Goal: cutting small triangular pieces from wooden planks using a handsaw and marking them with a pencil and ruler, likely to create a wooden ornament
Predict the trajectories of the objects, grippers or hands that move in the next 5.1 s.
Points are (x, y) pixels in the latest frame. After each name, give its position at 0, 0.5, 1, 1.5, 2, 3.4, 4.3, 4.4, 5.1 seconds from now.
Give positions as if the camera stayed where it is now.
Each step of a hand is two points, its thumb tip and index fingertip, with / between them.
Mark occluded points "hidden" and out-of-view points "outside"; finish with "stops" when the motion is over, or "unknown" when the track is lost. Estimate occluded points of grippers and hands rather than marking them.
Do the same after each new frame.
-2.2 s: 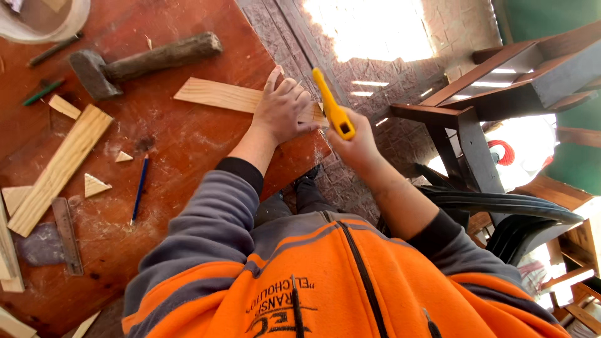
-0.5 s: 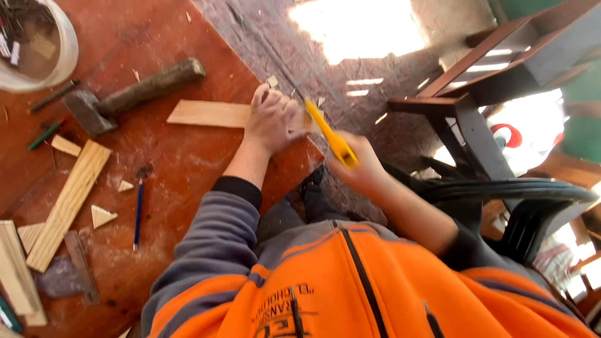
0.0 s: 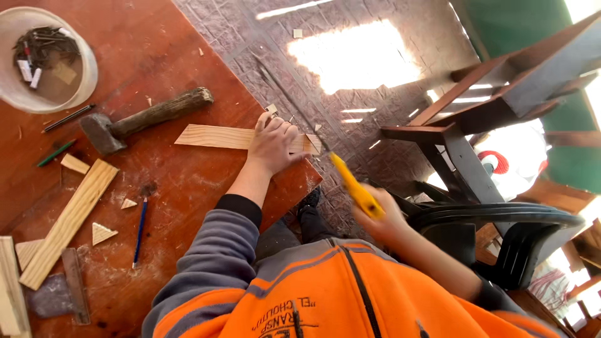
hacksaw with yellow handle: (324, 147) (343, 156) (329, 148) (317, 130) (324, 129) (326, 145) (322, 128) (320, 127) (321, 133)
right hand: (348, 201)/(351, 200) (362, 214)/(366, 214) (351, 203)/(354, 204) (341, 187)/(344, 191) (338, 187)/(343, 192) (343, 195)/(347, 201) (340, 184)/(347, 190) (338, 182)/(343, 187) (338, 187)/(343, 193)

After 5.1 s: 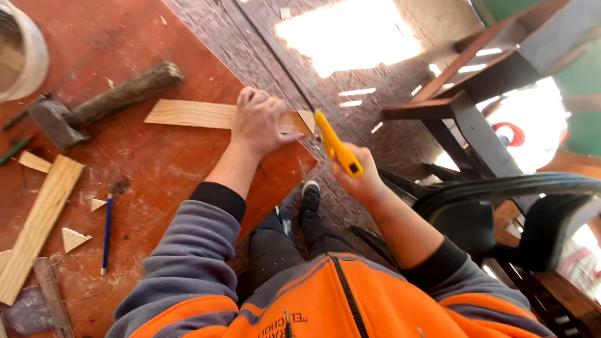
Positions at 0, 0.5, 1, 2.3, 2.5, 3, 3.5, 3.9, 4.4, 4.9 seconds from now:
hacksaw with yellow handle: (310, 105) (310, 101) (328, 132) (269, 53) (270, 58) (335, 131) (302, 118) (267, 65) (292, 90) (296, 98)
right hand: (335, 167)/(342, 174) (340, 167)/(345, 173) (347, 186)/(354, 192) (290, 86)/(293, 66) (301, 115)/(302, 85) (386, 205)/(384, 161) (349, 184)/(341, 156) (296, 120)/(292, 93) (331, 154)/(328, 125) (337, 153)/(324, 122)

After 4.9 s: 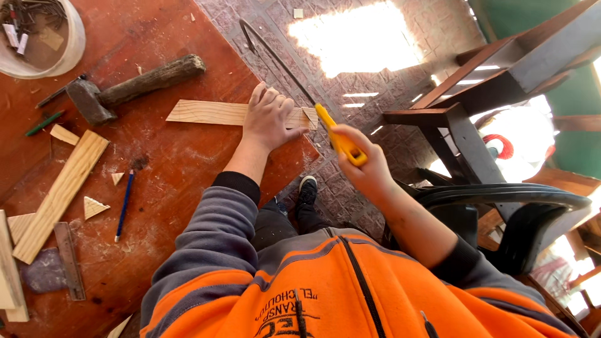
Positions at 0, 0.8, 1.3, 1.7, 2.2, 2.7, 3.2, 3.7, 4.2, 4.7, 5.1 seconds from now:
hacksaw with yellow handle: (311, 103) (331, 131) (318, 103) (282, 71) (316, 111) (285, 68) (330, 120) (329, 130) (316, 113) (314, 113) (319, 116)
right hand: (340, 154)/(333, 126) (363, 181)/(355, 154) (350, 158)/(337, 123) (311, 109)/(298, 77) (353, 163)/(338, 124) (316, 122)/(304, 88) (358, 174)/(350, 143) (355, 177)/(351, 151) (342, 169)/(339, 146) (336, 167)/(337, 151) (340, 168)/(342, 152)

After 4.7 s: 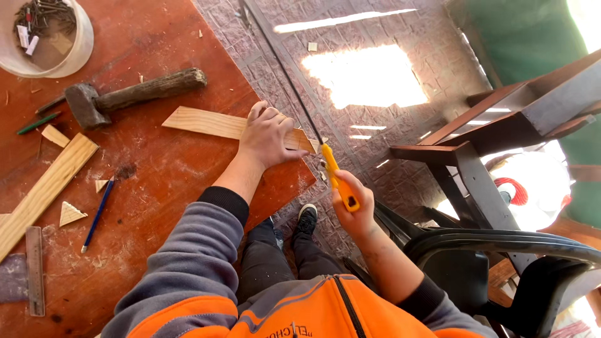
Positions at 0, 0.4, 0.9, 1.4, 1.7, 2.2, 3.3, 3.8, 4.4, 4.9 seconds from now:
hacksaw with yellow handle: (316, 136) (321, 139) (335, 156) (316, 129) (318, 128) (330, 151) (328, 147) (327, 162) (331, 150) (348, 167)
left hand: (304, 153)/(286, 130) (305, 153)/(287, 130) (308, 154)/(290, 130) (309, 155)/(291, 129) (309, 156)/(292, 130) (308, 155)/(288, 130) (310, 156)/(289, 127) (312, 153)/(285, 130) (311, 152)/(290, 124) (317, 153)/(290, 132)
right hand: (336, 195)/(338, 177) (340, 196)/(343, 178) (349, 212)/(355, 193) (337, 183)/(336, 158) (335, 188)/(342, 166) (342, 203)/(349, 184) (333, 203)/(337, 204) (342, 214)/(344, 219) (341, 202)/(348, 209) (372, 244)/(381, 232)

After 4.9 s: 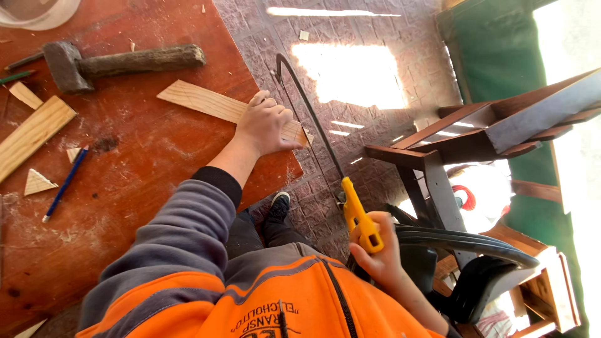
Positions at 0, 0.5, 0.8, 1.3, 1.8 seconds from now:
hacksaw with yellow handle: (334, 169) (337, 134) (300, 100) (279, 79) (349, 154)
right hand: (349, 241)/(358, 230) (384, 190)/(387, 155) (325, 133)/(329, 110) (292, 115)/(299, 97) (396, 219)/(397, 189)

